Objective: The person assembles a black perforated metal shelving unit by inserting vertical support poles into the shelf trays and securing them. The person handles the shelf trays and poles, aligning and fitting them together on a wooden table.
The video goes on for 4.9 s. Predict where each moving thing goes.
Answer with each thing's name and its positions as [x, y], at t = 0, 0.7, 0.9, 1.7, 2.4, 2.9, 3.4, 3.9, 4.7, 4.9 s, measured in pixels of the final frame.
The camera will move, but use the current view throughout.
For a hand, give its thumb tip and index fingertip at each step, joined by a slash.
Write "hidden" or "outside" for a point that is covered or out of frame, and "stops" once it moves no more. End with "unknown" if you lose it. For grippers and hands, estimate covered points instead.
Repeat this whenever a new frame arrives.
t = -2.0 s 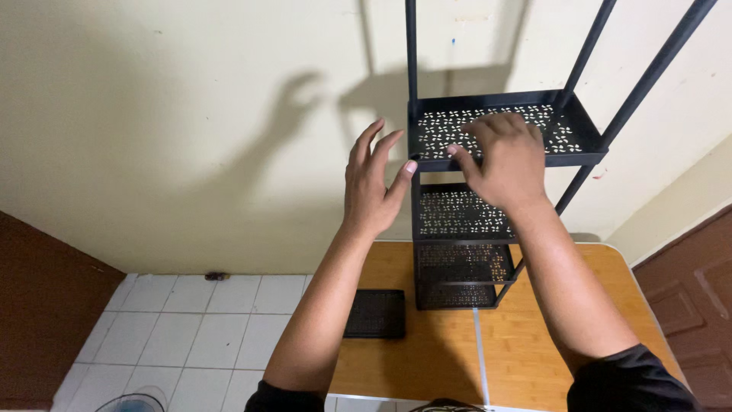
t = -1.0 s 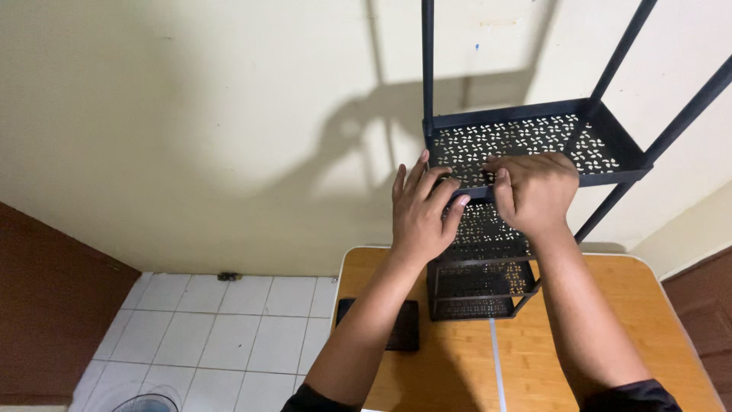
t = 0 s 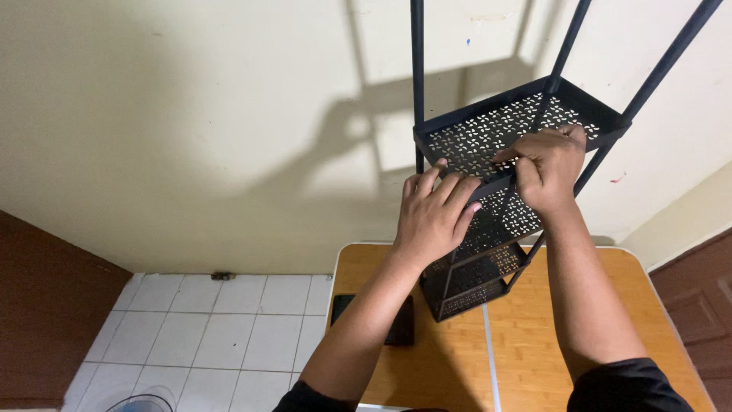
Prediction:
black perforated shelving unit: [494, 206] [502, 219] [495, 225] [496, 229] [503, 228] [504, 237] stops
black support pole: [417, 59] [417, 59] [417, 59] [461, 110] [465, 101] [459, 97] [447, 98] [448, 100] [459, 98] [453, 102]
left hand: [479, 203]/[475, 179] [459, 162]/[438, 135] [431, 130]/[410, 89] [477, 149]/[480, 130] [487, 146]/[486, 135] [484, 127]/[490, 105] [500, 130]/[471, 132] [495, 143]/[453, 143] [472, 114]/[486, 106] [473, 116]/[482, 121]
right hand: [524, 159]/[503, 160] [554, 169]/[530, 173] [554, 168]/[529, 176] [555, 156]/[536, 143] [510, 170]/[489, 132] [445, 217]/[447, 185] [457, 209]/[446, 187] [455, 209]/[449, 192] stops

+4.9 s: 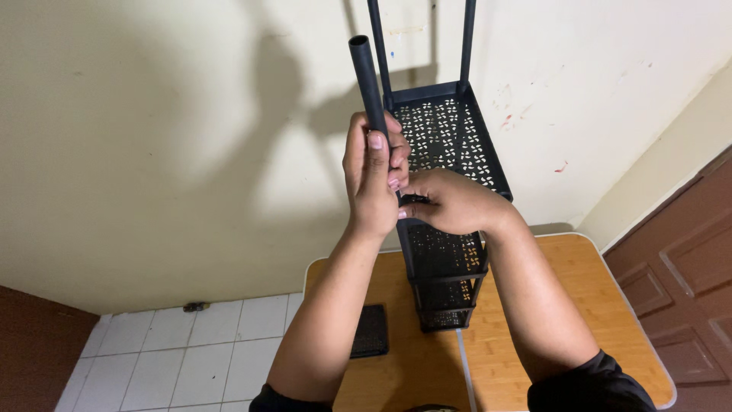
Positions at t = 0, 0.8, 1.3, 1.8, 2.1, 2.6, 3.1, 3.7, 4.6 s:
left hand: [384, 134]/[399, 136] [411, 146]/[387, 161] [383, 135]/[397, 119] [384, 130]/[390, 129] [415, 129]/[386, 148] [363, 118]/[391, 124] [377, 112]/[401, 115] [415, 118]/[392, 135] [369, 111]/[395, 117]
right hand: [400, 218]/[390, 202] [398, 222]/[392, 206] [402, 218]/[398, 199] [404, 203]/[387, 186] [399, 205]/[388, 188] [397, 206]/[394, 187] [396, 200]/[389, 189] [405, 204]/[388, 193] [398, 201]/[392, 189]

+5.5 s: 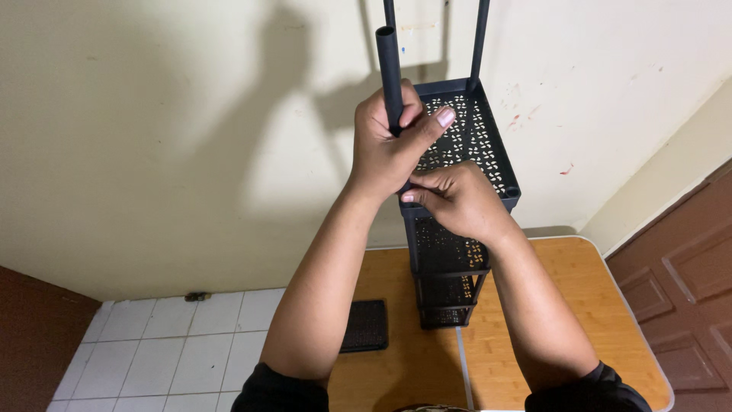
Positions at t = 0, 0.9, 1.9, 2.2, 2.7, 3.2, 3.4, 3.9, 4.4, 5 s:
black support pole: [395, 110] [405, 103] [403, 108] [402, 102] [406, 99] [403, 108] [405, 108] [402, 100] [402, 100] [402, 111]
left hand: [447, 114]/[405, 131] [395, 92]/[423, 104] [447, 132]/[403, 133] [393, 101]/[415, 107] [414, 104]/[427, 109] [455, 116]/[416, 135] [456, 129]/[413, 138] [394, 106]/[416, 107] [404, 106]/[420, 126] [453, 139]/[408, 144]
right hand: [408, 198]/[404, 186] [418, 198]/[408, 184] [404, 203]/[412, 195] [408, 202]/[422, 187] [429, 203]/[422, 177] [417, 202]/[412, 195] [408, 204]/[411, 192] [412, 202]/[422, 194] [422, 200]/[415, 190] [411, 200]/[415, 192]

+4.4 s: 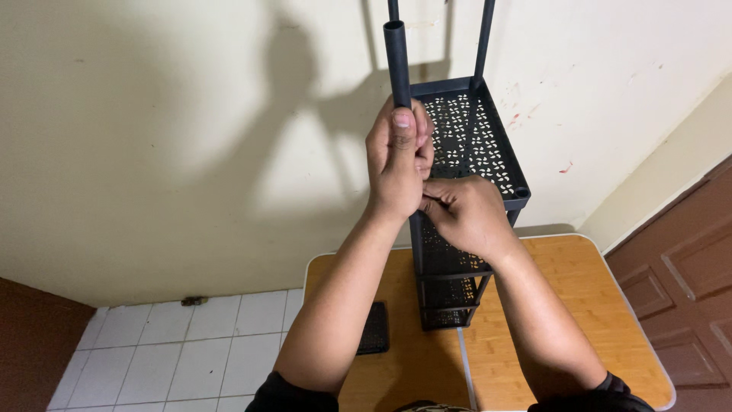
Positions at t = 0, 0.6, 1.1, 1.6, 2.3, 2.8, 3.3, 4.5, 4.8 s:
left hand: [404, 110]/[420, 130] [453, 143]/[408, 149] [393, 109]/[418, 121] [419, 119]/[425, 137] [449, 139]/[402, 149] [398, 118]/[426, 120] [414, 126]/[423, 139] [410, 116]/[429, 118] [409, 115]/[428, 118]
right hand: [422, 204]/[415, 193] [411, 204]/[415, 196] [412, 205]/[424, 194] [429, 205]/[425, 202] [411, 208]/[422, 199] [417, 225]/[416, 184] [431, 203]/[423, 196] [420, 201]/[424, 182] [424, 200]/[417, 190]

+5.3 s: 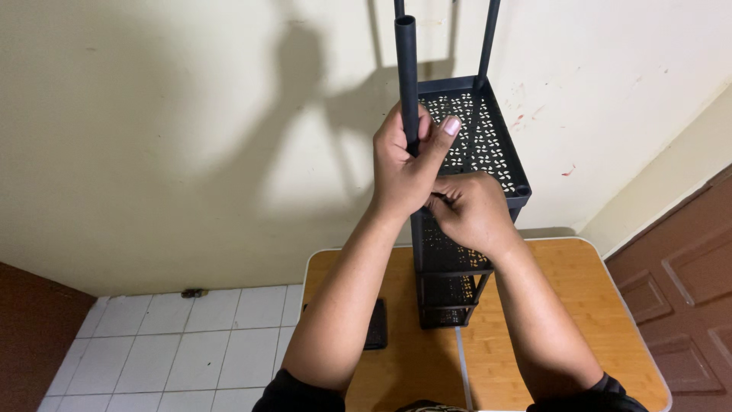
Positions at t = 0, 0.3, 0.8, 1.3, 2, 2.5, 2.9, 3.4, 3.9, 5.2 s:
left hand: [452, 121]/[426, 140] [455, 128]/[424, 143] [449, 147]/[414, 149] [412, 114]/[427, 119] [407, 121]/[424, 130] [457, 132]/[415, 150] [418, 113]/[423, 131] [423, 121]/[431, 110] [412, 120]/[431, 91] [436, 140]/[422, 118]
right hand: [432, 201]/[423, 193] [428, 201]/[421, 191] [420, 202]/[418, 191] [420, 205]/[423, 182] [424, 200]/[417, 190] [421, 203]/[416, 194] [417, 203]/[424, 188] [416, 200]/[417, 189] [417, 199]/[406, 186] [423, 189]/[412, 180]

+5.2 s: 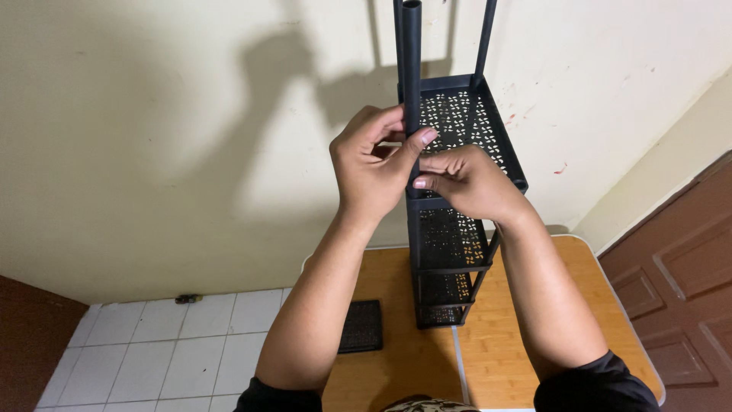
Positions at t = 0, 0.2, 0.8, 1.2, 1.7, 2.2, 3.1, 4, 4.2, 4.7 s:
left hand: [431, 132]/[417, 109] [427, 131]/[416, 102] [416, 131]/[422, 101] [421, 146]/[425, 85] [438, 131]/[421, 122] [442, 125]/[411, 136] [425, 112]/[432, 98] [451, 135]/[414, 134] [447, 145]/[407, 136] [438, 138]/[403, 132]

